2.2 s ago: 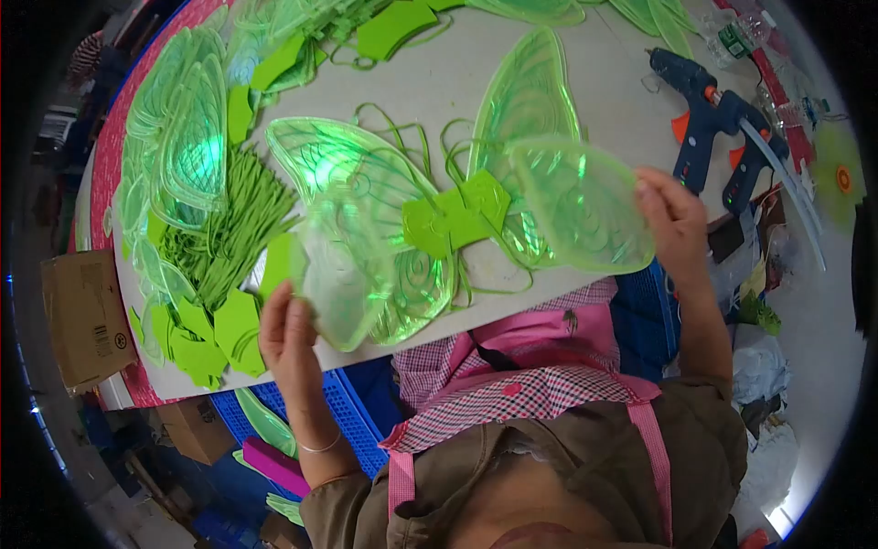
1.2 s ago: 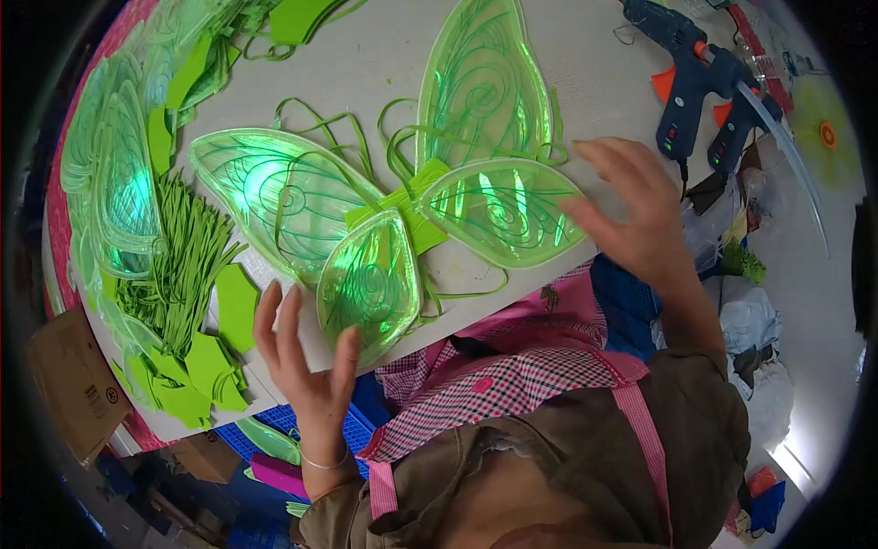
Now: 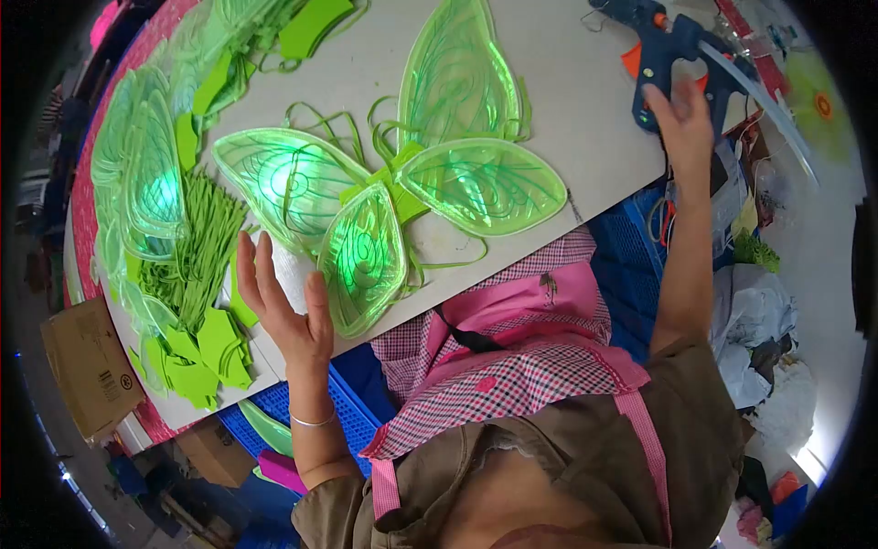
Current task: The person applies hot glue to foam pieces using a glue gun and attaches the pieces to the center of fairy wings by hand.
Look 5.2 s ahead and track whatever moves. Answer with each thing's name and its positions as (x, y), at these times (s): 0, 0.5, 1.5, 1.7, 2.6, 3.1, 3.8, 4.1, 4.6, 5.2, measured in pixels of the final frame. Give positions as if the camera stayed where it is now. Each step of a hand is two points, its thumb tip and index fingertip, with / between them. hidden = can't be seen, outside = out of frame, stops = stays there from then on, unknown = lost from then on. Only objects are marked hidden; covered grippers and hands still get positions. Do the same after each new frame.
worn blue glue gun: (656, 34) (531, 91) (472, 170) (490, 143) (618, 66) (643, 24) stops
large green fairy wing: hidden hidden hidden hidden hidden hidden hidden (106, 195) (144, 112) (145, 141)
large green fairy wing: hidden hidden hidden hidden hidden outside outside outside (177, 65) (373, 25)
left hand: (316, 269)/(262, 235) (267, 284)/(241, 270) (267, 286)/(241, 272) (267, 284)/(242, 271) (260, 288)/(237, 271) (193, 272)/(169, 264) (147, 196)/(136, 204) (93, 231)/(96, 228) (167, 96)/(171, 93) (163, 223)/(147, 199)
right hand: (653, 87)/(671, 78) (584, 141)/(525, 112) (528, 209)/(517, 199) (538, 182)/(521, 176) (638, 136)/(627, 91) (634, 45)/(635, 31) (278, 16)/(291, 0) (239, 38)/(236, 28) (198, 111)/(198, 97) outside

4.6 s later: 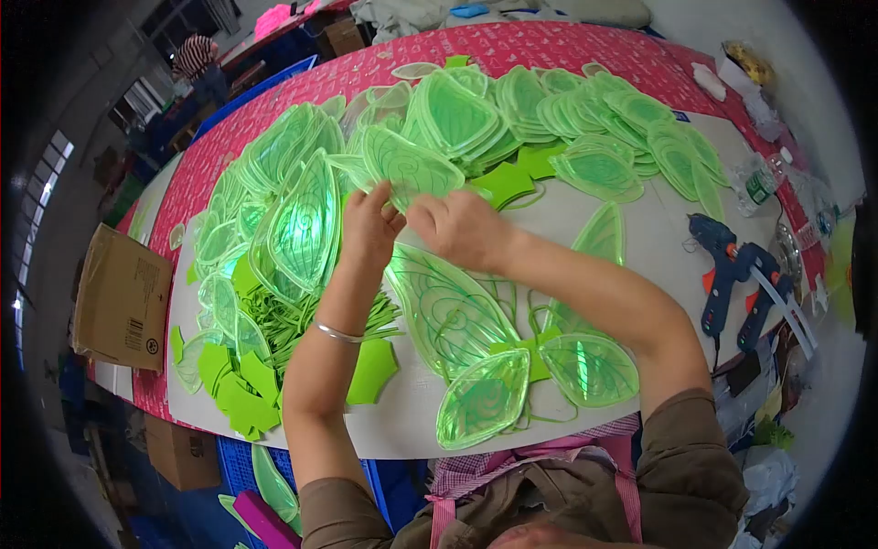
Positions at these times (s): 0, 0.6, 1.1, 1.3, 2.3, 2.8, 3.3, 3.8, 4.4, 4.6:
large green fairy wing: (351, 176) (403, 231) (447, 318) stops
large green fairy wing: (412, 167) (583, 249) (594, 284) (590, 285) (591, 290) (590, 283) stops
left hand: (384, 182)/(382, 179) (394, 307)/(374, 275) (408, 347)/(395, 326) (414, 344)/(400, 324) (421, 348)/(405, 329) (466, 369)/(463, 325) (495, 372)/(498, 312) (492, 355)/(482, 295) (502, 201)/(484, 181) (501, 202)/(486, 178)
right hand: (421, 224)/(430, 215) (644, 263)/(642, 232) (630, 307)/(626, 286) (625, 302)/(623, 285) (621, 314)/(629, 291) (595, 349)/(595, 300) (575, 350)/(556, 311) (577, 352)/(562, 299) (650, 363)/(658, 328) (648, 378)/(657, 343)

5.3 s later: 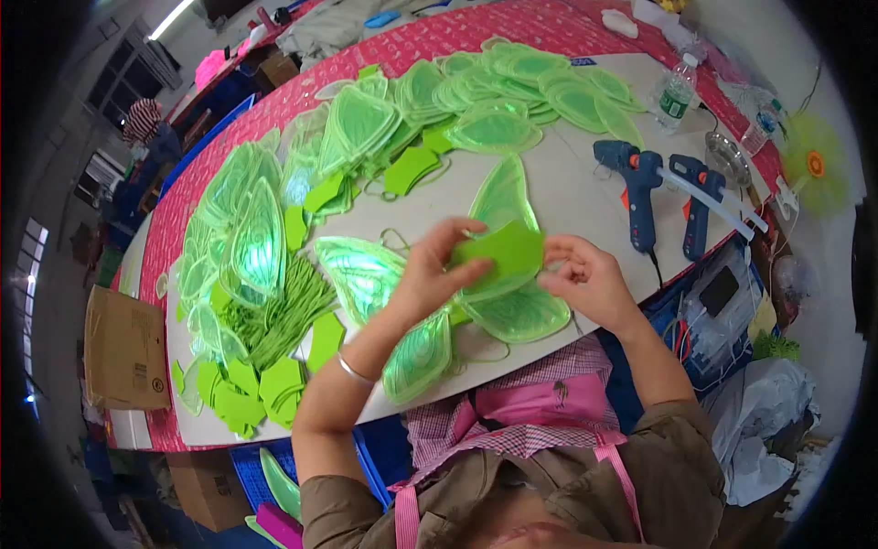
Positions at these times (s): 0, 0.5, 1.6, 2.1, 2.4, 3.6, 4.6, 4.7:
worn blue glue gun: (635, 170) (635, 170) (534, 221) (389, 311) (396, 324) (411, 308) (456, 332) (434, 333)
glittery green foam piece: (497, 255) (519, 313) (400, 355) (381, 356) (377, 357) (388, 357) (399, 350) (393, 352)
left hand: (485, 261)/(482, 232) (482, 326)/(484, 314) (366, 374)/(356, 360) (363, 367)/(345, 348) stops
right hand: (554, 271)/(556, 249) (540, 315)/(535, 304) (559, 241)/(532, 235) (409, 323)/(415, 332) (411, 339)/(426, 338) (426, 325)/(432, 327) (477, 348)/(480, 366) (453, 353)/(459, 363)

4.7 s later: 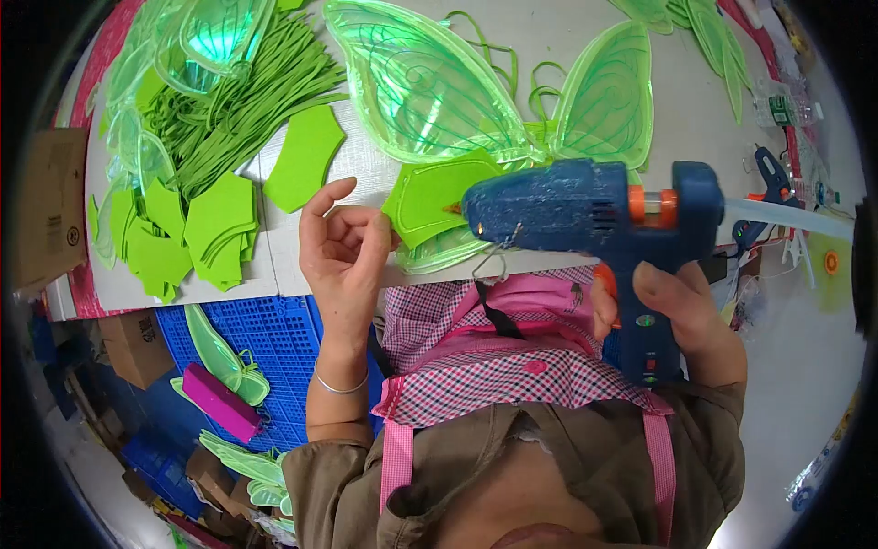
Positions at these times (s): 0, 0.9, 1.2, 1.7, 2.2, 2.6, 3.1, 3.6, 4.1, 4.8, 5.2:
worn blue glue gun: (610, 220) (618, 213) (633, 190) (768, 171) (752, 175) stops
glittery green foam piece: (439, 198) (452, 200) (452, 200) (457, 179) (531, 173) (540, 207) (565, 177) (544, 164) (519, 158) (519, 147) (519, 142)
left hand: (381, 220)/(350, 182) (385, 226)/(351, 187) (384, 229)/(346, 189) (409, 207)/(359, 153) (523, 191)/(490, 136) (498, 210)/(470, 157) (422, 198)/(425, 155) (494, 234)/(504, 168) (514, 222)/(520, 156) (602, 128)/(605, 74) (591, 118)/(591, 62)
right hand: (635, 271)/(596, 271) (644, 251)/(606, 252) (652, 231)/(622, 245) (746, 172)/(746, 160) (675, 251)/(693, 253) (648, 272)/(658, 264) (627, 144)/(631, 146) (582, 117)/(592, 123) (576, 125)/(592, 129) (623, 90)/(612, 113) (623, 82)/(613, 110)

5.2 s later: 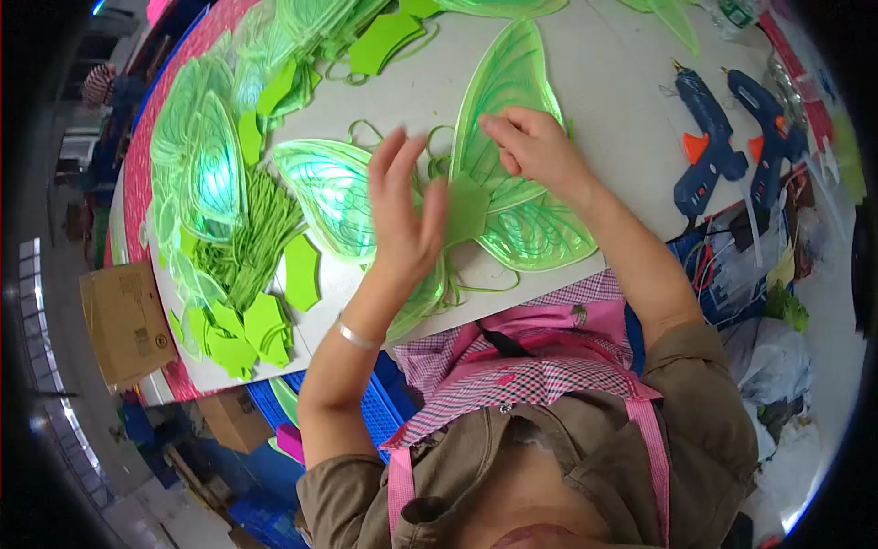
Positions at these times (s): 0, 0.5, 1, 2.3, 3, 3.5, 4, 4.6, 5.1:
worn blue glue gun: (713, 137) (713, 137) (713, 137) (713, 137) (713, 137) (713, 137) (722, 140) (701, 55) (702, 53)
plain green foam piece: hidden hidden (218, 364) (216, 351) (413, 249) (439, 208) (468, 215) stops
left hand: (446, 186)/(423, 136) (430, 314)/(426, 253) (373, 292)/(349, 260) (240, 331)/(214, 318) (396, 267)/(372, 216) (446, 284)/(435, 233) (474, 285)/(461, 219) (471, 284)/(465, 224) unknown
right hand: (483, 120)/(496, 147) (377, 214)/(360, 158) (375, 215)/(359, 165) (376, 216)/(360, 171) (463, 248)/(464, 234) (564, 170)/(582, 150) (699, 177)/(711, 182) (688, 108)/(705, 100) (609, 38)/(611, 27)

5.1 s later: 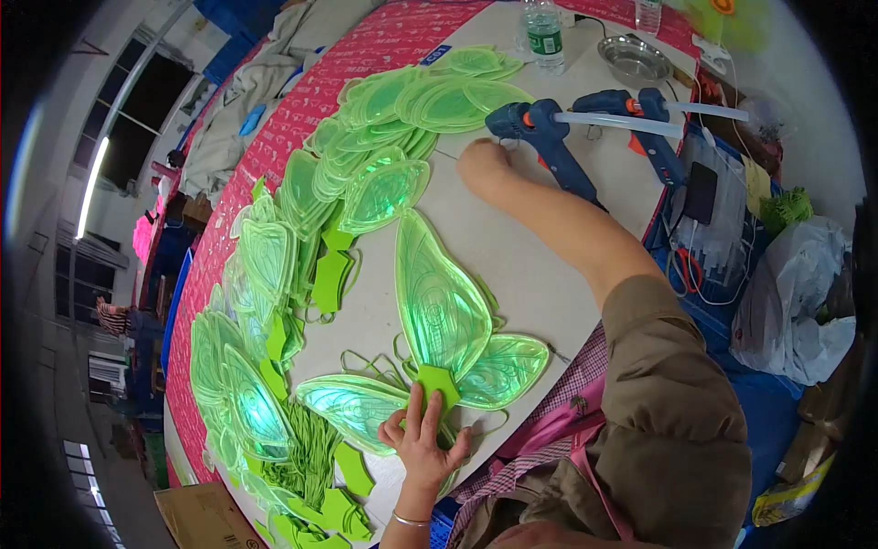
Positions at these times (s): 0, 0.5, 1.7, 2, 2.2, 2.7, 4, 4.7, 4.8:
blue glue gun with silver label: (638, 115) (638, 115) (718, 239) (572, 335) (498, 364) (482, 344) (444, 342) (460, 359) (461, 365)
plain green foam piece: (435, 390) (435, 390) (421, 412) stops
right hand: (477, 172)/(473, 159) (459, 182)/(459, 180) (737, 261)/(704, 244) (622, 358)/(574, 336) (540, 397)/(512, 359) (523, 374)/(497, 346) (461, 351)/(473, 360) (483, 367)/(485, 370) (484, 371)/(485, 375)

